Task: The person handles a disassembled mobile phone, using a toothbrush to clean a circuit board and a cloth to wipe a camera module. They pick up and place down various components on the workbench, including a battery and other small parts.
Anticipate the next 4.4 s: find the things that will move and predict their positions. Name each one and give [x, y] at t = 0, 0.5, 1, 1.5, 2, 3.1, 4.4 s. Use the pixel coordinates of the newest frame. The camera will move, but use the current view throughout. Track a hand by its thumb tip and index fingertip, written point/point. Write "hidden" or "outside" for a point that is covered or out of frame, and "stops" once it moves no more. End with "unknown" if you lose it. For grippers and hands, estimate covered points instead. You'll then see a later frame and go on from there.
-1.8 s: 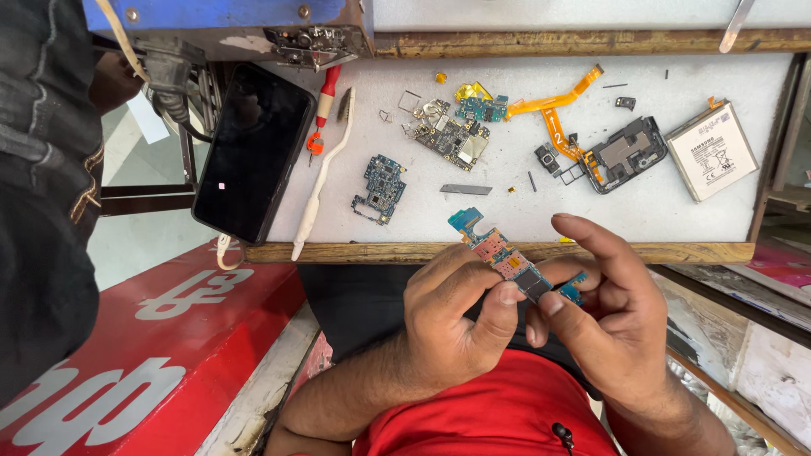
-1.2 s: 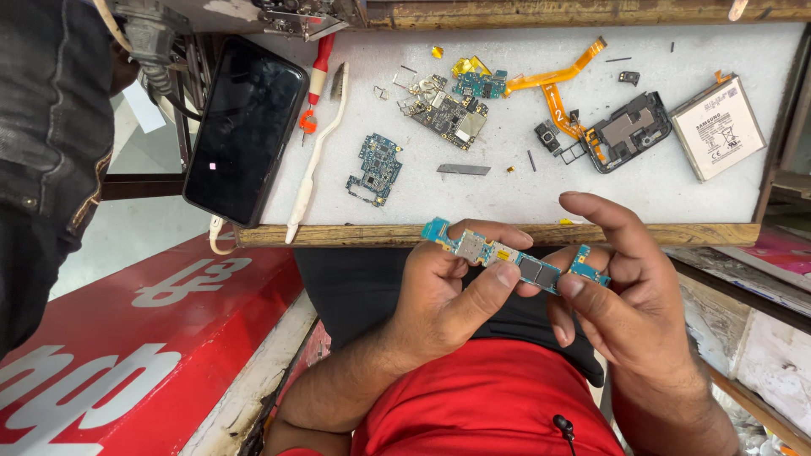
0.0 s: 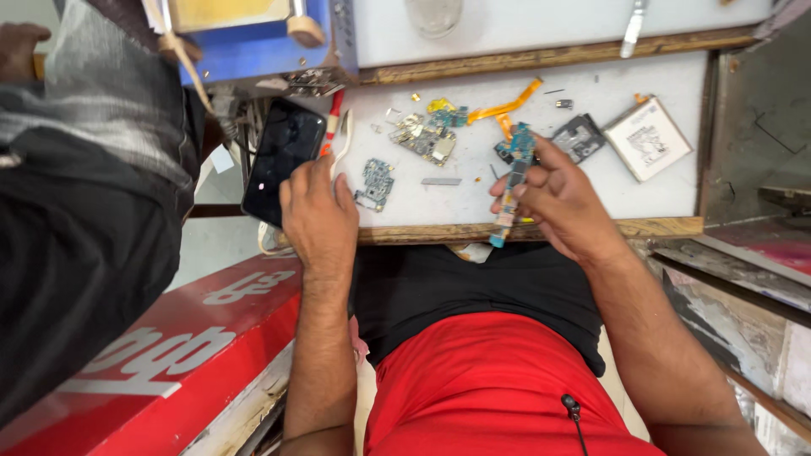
long blue circuit board: [513, 185] [483, 208] [495, 211] [497, 207] [482, 202] [472, 212] [475, 218]
white toothbrush: [342, 147] [342, 147] [342, 147] [342, 147] [344, 163] [446, 234] [444, 246]
left hand: [343, 178]/[327, 154] [461, 216]/[455, 172] [475, 228]/[451, 189] [479, 233]/[451, 195] [347, 202]/[337, 184] [435, 278]/[443, 235] [434, 284]/[443, 243]
right hand: [520, 189]/[512, 140] [490, 222]/[474, 193] [505, 217]/[501, 190] [522, 216]/[520, 199] [505, 223]/[506, 210] [499, 226]/[495, 219] [503, 234]/[499, 225]

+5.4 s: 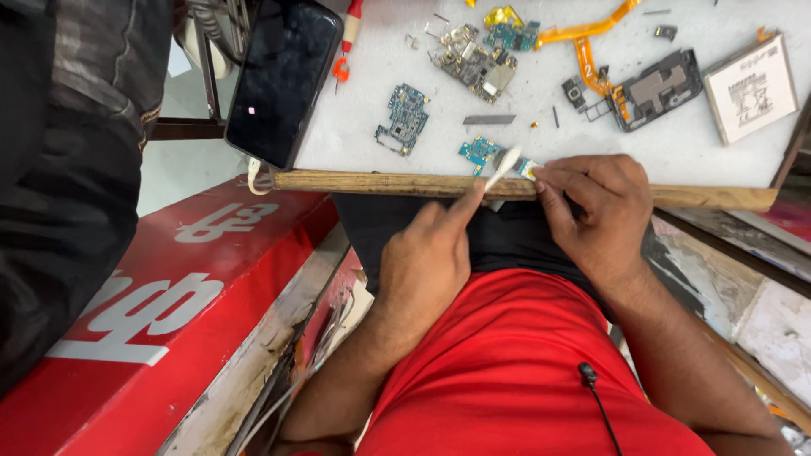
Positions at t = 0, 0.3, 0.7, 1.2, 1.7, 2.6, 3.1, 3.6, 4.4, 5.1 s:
long blue circuit board: [514, 162] [518, 167] [518, 165] [517, 165] [514, 164] [520, 166] [599, 390] [579, 262] [570, 263] hidden
white toothbrush: [487, 186] [486, 190] [487, 184] [478, 193] [477, 195] [347, 82] stops
left hand: [458, 230]/[475, 187] [456, 235]/[475, 190] [455, 233]/[474, 190] [455, 230]/[472, 186] [450, 231]/[466, 187] [447, 168]/[433, 112] [516, 400]/[537, 370] [524, 263]/[547, 217] [515, 263]/[535, 221] [504, 441]/[536, 433]
right hand: [543, 182]/[543, 175] [542, 184]/[544, 177] [546, 184]/[546, 176] [545, 186]/[545, 176] [541, 184]/[542, 177] [545, 186]/[550, 179] [658, 358]/[664, 348] [600, 274]/[601, 243] [593, 281]/[580, 253] [661, 409]/[654, 373]

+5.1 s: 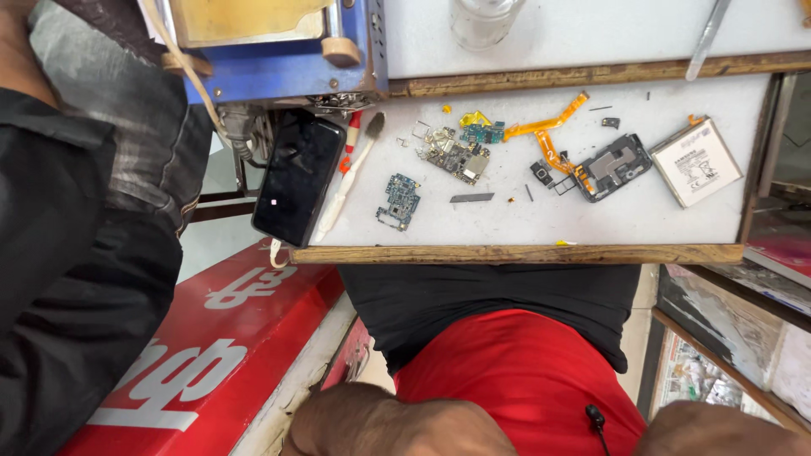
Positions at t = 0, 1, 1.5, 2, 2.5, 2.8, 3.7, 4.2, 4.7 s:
long blue circuit board: hidden [524, 301] [529, 233] [569, 218] [537, 221] stops
small black camera module: [542, 174] [542, 174] [542, 174] [546, 174] [516, 212] [515, 220] [523, 245] [529, 237] [528, 235]
left hand: outside [515, 285]/[524, 251] [493, 231]/[491, 215] [549, 188]/[534, 157] [517, 225]/[513, 192] [518, 232]/[522, 200] [523, 256]/[530, 228] [526, 252]/[524, 225] [523, 247]/[526, 226]
right hand: outside/[637, 422] [530, 300]/[514, 308] [582, 224]/[578, 209] [622, 215]/[621, 210] [530, 217]/[525, 209] [532, 220]/[527, 217] [546, 234]/[539, 234] [541, 236]/[547, 226] [541, 231]/[549, 223]

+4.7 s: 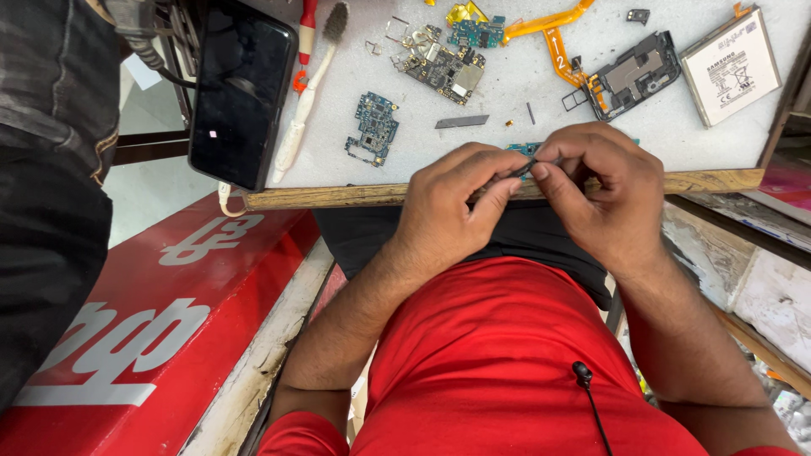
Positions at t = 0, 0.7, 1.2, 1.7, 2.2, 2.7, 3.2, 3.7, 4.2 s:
small black camera module: [528, 168] [531, 175] [529, 186] [538, 142] [532, 146] [535, 159] [539, 170] [547, 138] [531, 130]
left hand: [516, 183]/[521, 158] [515, 185]/[514, 163] [516, 201]/[510, 196] [356, 124]/[340, 103] [529, 170]/[509, 150] [562, 453]/[592, 429] [529, 190]/[525, 179] [446, 68]/[443, 52] outside
right hand: [536, 164]/[546, 155] [536, 175]/[553, 171] [582, 192]/[563, 149] [597, 122]/[533, 83] [574, 151]/[525, 91] [580, 245]/[574, 259] [541, 177]/[523, 163] [549, 150]/[536, 125] [536, 130]/[522, 97]

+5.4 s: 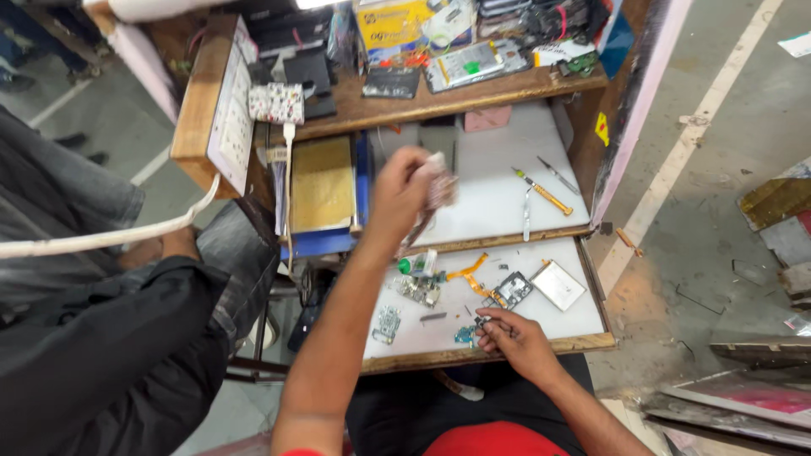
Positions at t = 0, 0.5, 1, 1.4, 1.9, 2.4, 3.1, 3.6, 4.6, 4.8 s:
small black camera module: [483, 320] [486, 321] [485, 324] [487, 324] [488, 328] [489, 323] [491, 315] [498, 308] [494, 329] [494, 326]
pink patterned cloth: [435, 187] [543, 159] [516, 206] [501, 234] [445, 252] [417, 177] [347, 232] [430, 253] [477, 328] [473, 327]
glue tube with green cap: [417, 263] [493, 213] [558, 169] [531, 159] [542, 166] [542, 166] [542, 166] [542, 166] hidden hidden
left hand: [429, 160]/[429, 159] [542, 116]/[539, 110] [521, 195]/[535, 175] [506, 208]/[527, 172] [439, 234]/[449, 205] [424, 171]/[420, 166] [408, 167]/[406, 166] [426, 241]/[426, 238] [477, 327]/[481, 316] [479, 327]/[481, 310]
right hand: [481, 321]/[470, 304] [485, 323]/[475, 303] [484, 324]/[474, 307] [484, 323]/[473, 306] [487, 327]/[476, 312] [487, 323]/[478, 307] [486, 311]/[479, 300] [494, 303]/[488, 294] [501, 329]/[494, 322] [499, 332]/[493, 325]

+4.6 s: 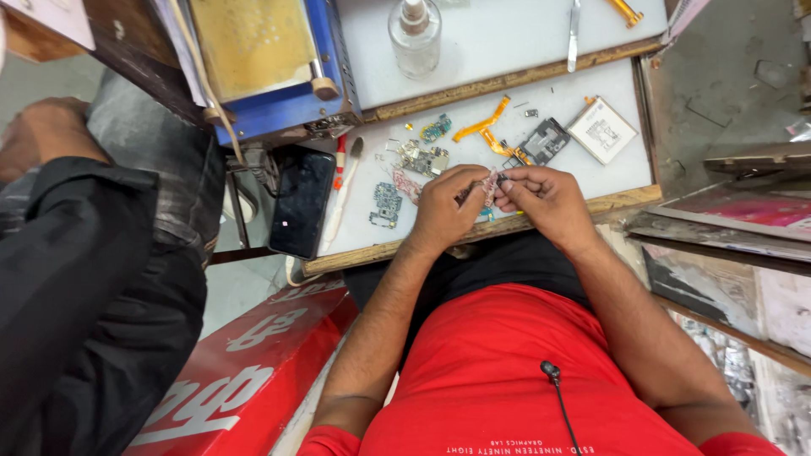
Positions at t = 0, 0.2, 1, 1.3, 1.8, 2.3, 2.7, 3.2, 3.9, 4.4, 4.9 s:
small black camera module: [499, 185] [498, 182] [491, 193] [491, 195] [490, 196] [486, 192] [489, 196] [488, 203] stops
pink patterned cloth: [482, 189] [477, 187] [465, 201] [467, 203] [465, 203] [457, 201] [463, 201] [417, 188] [305, 215] [430, 219] [453, 226]
left hand: [481, 187]/[486, 173] [484, 187]/[486, 167] [484, 198]/[484, 186] [485, 199]/[484, 188] [481, 202]/[479, 193] [472, 193]/[471, 188] [484, 198]/[478, 190] [421, 190]/[419, 178] [321, 216]/[289, 184] [433, 215]/[423, 199] [469, 212]/[457, 214]
right hand: [508, 184]/[498, 176] [505, 188]/[497, 179] [501, 197]/[491, 191] [501, 199]/[491, 194] [498, 201]/[486, 195] [498, 193]/[486, 187] [497, 201]/[486, 196] [499, 206]/[489, 200] stops

